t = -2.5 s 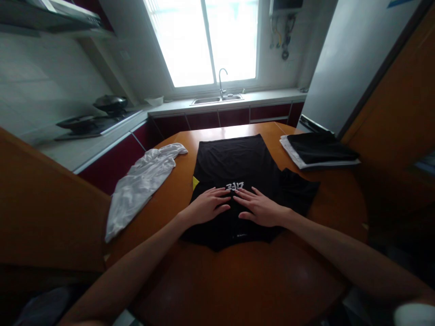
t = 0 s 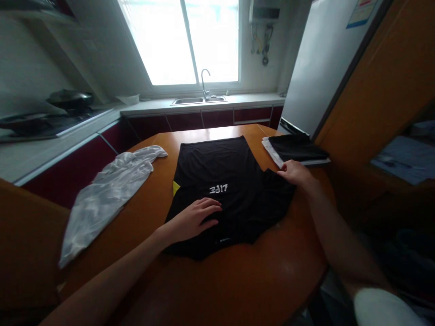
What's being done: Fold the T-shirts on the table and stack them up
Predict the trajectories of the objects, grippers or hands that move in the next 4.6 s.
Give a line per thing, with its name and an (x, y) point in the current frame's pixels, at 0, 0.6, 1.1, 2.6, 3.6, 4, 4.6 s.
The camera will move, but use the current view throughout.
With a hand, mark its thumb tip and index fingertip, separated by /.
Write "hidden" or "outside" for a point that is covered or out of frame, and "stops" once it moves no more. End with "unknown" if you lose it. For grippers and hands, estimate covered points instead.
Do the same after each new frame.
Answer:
left hand: (218, 222)/(224, 212) (218, 217)/(224, 215) (218, 217)/(224, 214) (220, 189)/(223, 190) (182, 189)/(186, 189) (185, 191)/(190, 190) (194, 195)/(198, 188)
right hand: (277, 173)/(280, 174) (286, 179)/(285, 179) (246, 184)/(241, 180) (250, 178)/(246, 170) (245, 210)/(245, 212) (241, 186)/(239, 177) (238, 190)/(240, 176)

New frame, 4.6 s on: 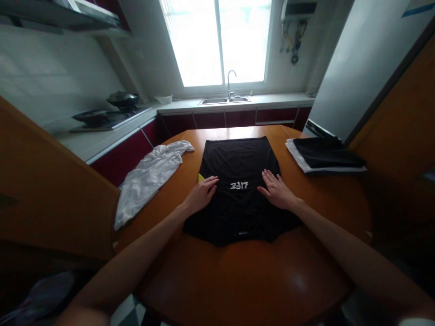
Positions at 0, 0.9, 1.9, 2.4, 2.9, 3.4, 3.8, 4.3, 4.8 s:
left hand: (217, 186)/(221, 181) (220, 190)/(213, 178) (224, 191)/(220, 176) (226, 193)/(224, 179) (228, 197)/(223, 181) (227, 194)/(226, 181) (207, 192)/(213, 185) (188, 237)/(211, 222) (180, 229)/(207, 221)
right hand: (258, 188)/(261, 174) (261, 184)/(267, 173) (262, 180)/(263, 168) (259, 185)/(257, 175) (255, 191)/(257, 178) (256, 189)/(255, 178) (275, 183)/(268, 179) (291, 228)/(279, 224) (301, 222)/(285, 217)

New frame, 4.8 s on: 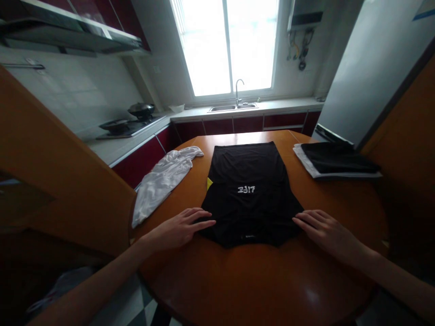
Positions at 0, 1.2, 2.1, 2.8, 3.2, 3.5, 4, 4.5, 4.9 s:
black T-shirt with yellow and white print: (246, 185) (247, 193) (245, 187) (245, 184) (246, 183) (245, 184) (245, 184) (245, 192) (246, 191)
left hand: (190, 230)/(215, 223) (191, 245)/(194, 254) (206, 192)/(206, 191) (208, 184)/(207, 184) (209, 184)/(208, 184) (204, 179)/(202, 174) (201, 220)/(199, 221) (191, 227)/(188, 231) (214, 184)/(215, 184)
right hand: (309, 228)/(292, 222) (320, 242)/(311, 249) (283, 183)/(284, 184) (281, 175)/(280, 176) (282, 173)/(282, 175) (283, 175)/(282, 175) (294, 207)/(302, 213) (301, 226)/(308, 233) (277, 180)/(276, 183)

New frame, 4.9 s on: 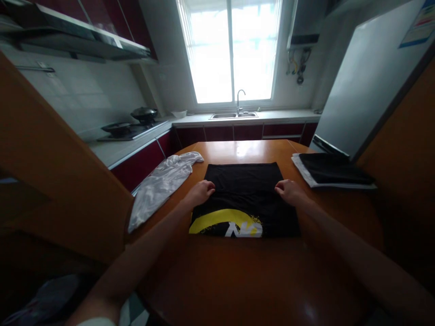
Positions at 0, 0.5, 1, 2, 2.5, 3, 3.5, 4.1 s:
left hand: (214, 190)/(215, 190) (221, 186)/(220, 188) (230, 197)/(233, 193) unknown
right hand: (276, 188)/(275, 191) (273, 185)/(274, 189) (260, 196)/(258, 193) (255, 206)/(257, 193) (263, 198)/(267, 187) (265, 198)/(268, 187) (254, 216)/(250, 201) (252, 216)/(250, 201)

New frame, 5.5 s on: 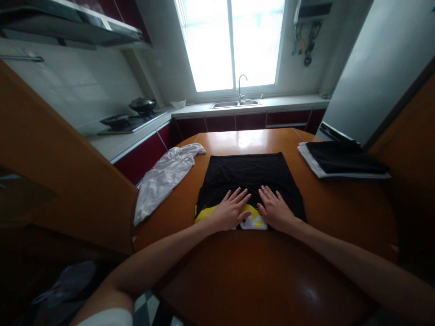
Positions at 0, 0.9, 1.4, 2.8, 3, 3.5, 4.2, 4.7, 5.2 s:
black T-shirt with yellow and white print: (249, 189) (249, 189) (249, 189) (251, 223) (255, 223) (253, 211) stops
left hand: (252, 214)/(253, 195) (206, 213)/(210, 198) (196, 224)/(204, 217) (175, 238)/(185, 231) (182, 207)/(186, 202) (206, 190)/(208, 191) (234, 187)/(237, 178) (246, 198)/(243, 182) (217, 184)/(213, 179)
right hand: (260, 204)/(258, 191) (292, 211)/(281, 194) (300, 228)/(289, 214) (341, 228)/(336, 229) (325, 188)/(320, 189) (287, 180)/(286, 180) (263, 186)/(261, 176) (260, 190)/(263, 176) (275, 182)/(280, 172)

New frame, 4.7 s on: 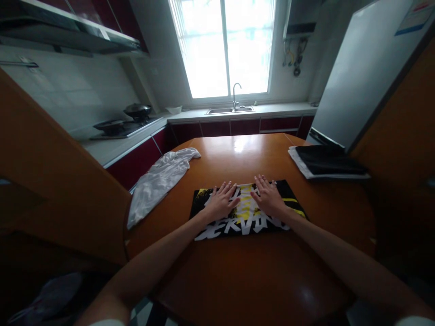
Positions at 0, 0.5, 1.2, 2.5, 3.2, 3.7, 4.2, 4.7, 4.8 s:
black T-shirt with yellow and white print: (245, 209) (245, 209) (242, 208) (247, 199) stops
left hand: (239, 199)/(236, 184) (211, 186)/(207, 182) (209, 187)/(202, 187) (243, 204)/(240, 189) (236, 195)/(233, 183) (236, 193)/(234, 181) (250, 214)/(251, 198) stops
right hand: (252, 191)/(255, 178) (267, 183)/(271, 174) (275, 179)/(278, 180) (250, 197)/(251, 184) (261, 185)/(266, 175) (268, 181)/(273, 174) (285, 183)/(291, 186) (284, 187)/(290, 189) (284, 189)/(288, 188)

